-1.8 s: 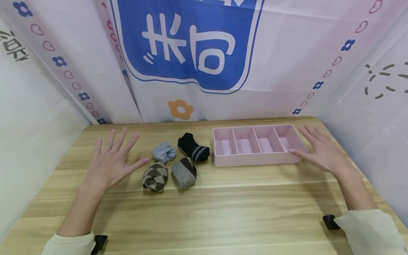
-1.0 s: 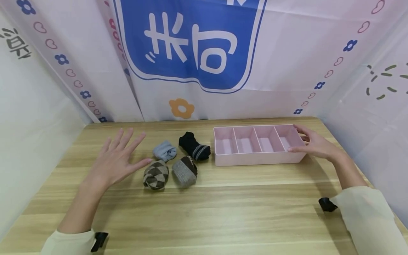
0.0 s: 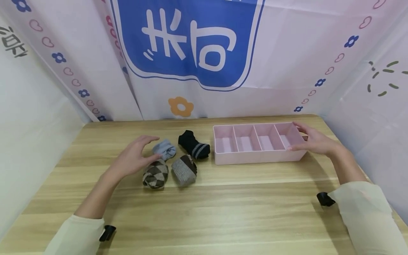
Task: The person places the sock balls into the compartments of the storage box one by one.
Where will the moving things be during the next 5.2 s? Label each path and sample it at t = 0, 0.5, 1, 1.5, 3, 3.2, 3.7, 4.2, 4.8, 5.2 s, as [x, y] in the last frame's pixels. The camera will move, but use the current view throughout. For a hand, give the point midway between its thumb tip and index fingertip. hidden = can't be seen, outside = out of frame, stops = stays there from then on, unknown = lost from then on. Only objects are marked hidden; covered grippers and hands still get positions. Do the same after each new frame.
light blue sock ball: [165, 150] [165, 150] [166, 149] [165, 150] [171, 145] [175, 143] [188, 140] [202, 136] [218, 134] [226, 133]
left hand: [156, 146] [158, 146] [160, 148] [160, 147] [166, 141] [170, 140] [182, 137] [196, 133] [213, 131] [221, 131]

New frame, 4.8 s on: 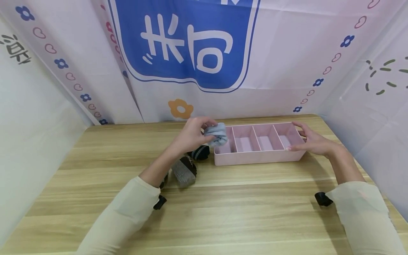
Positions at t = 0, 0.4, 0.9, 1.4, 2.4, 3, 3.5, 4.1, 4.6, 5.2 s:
light blue sock ball: [216, 135] [224, 134] [233, 135] [243, 136] [255, 137] [265, 136] [270, 135] [276, 134] [280, 134] [286, 131]
left hand: [211, 132] [219, 132] [228, 132] [237, 134] [248, 134] [258, 134] [262, 131] [266, 133] [271, 130] [276, 131]

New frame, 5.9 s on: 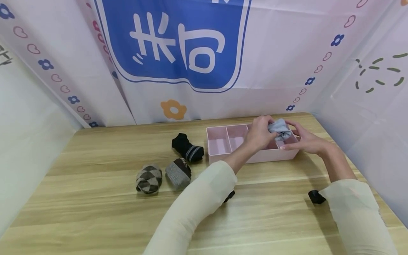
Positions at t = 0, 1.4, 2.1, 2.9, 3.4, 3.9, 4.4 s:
light blue sock ball: [279, 130] [282, 136] [280, 139] stops
left hand: [270, 128] [276, 136] [275, 140] [258, 137] [222, 136] [200, 136] [171, 142]

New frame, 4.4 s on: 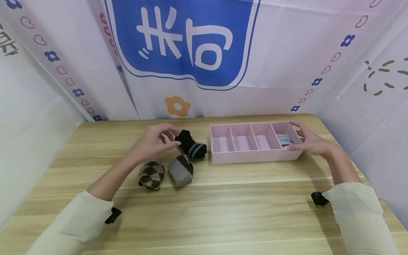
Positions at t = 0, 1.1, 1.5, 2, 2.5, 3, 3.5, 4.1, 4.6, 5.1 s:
brown argyle sock ball: [151, 175] [151, 175] [151, 175] [151, 174] [150, 175] [150, 175] [149, 175] [150, 174] [152, 171] [157, 164]
left hand: [175, 139] [154, 163] [152, 169] [152, 173] [151, 173] [151, 172] [151, 172] [150, 171] [152, 168] [156, 160]

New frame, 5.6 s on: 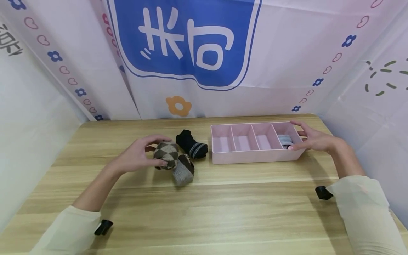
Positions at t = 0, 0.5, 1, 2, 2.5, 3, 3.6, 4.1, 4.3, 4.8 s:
brown argyle sock ball: [166, 155] [177, 148] [188, 145] [211, 140] [223, 141] [228, 140] [237, 137] [246, 136] [250, 137] [254, 135]
left hand: [164, 151] [173, 144] [185, 140] [208, 134] [219, 136] [224, 135] [233, 132] [242, 133] [246, 132] [251, 131]

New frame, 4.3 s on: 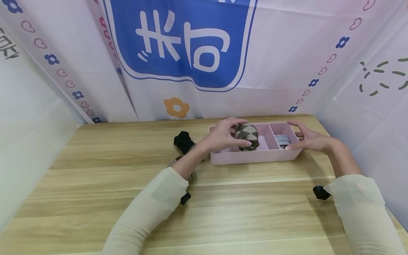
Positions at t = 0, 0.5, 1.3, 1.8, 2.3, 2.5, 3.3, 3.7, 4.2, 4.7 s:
brown argyle sock ball: [247, 137] [252, 136] [257, 135] [259, 132] [261, 131] [262, 131] [264, 137] stops
left hand: [243, 133] [248, 131] [254, 131] [256, 129] [259, 128] [260, 128] [264, 135] [264, 138] [261, 137] [251, 134]

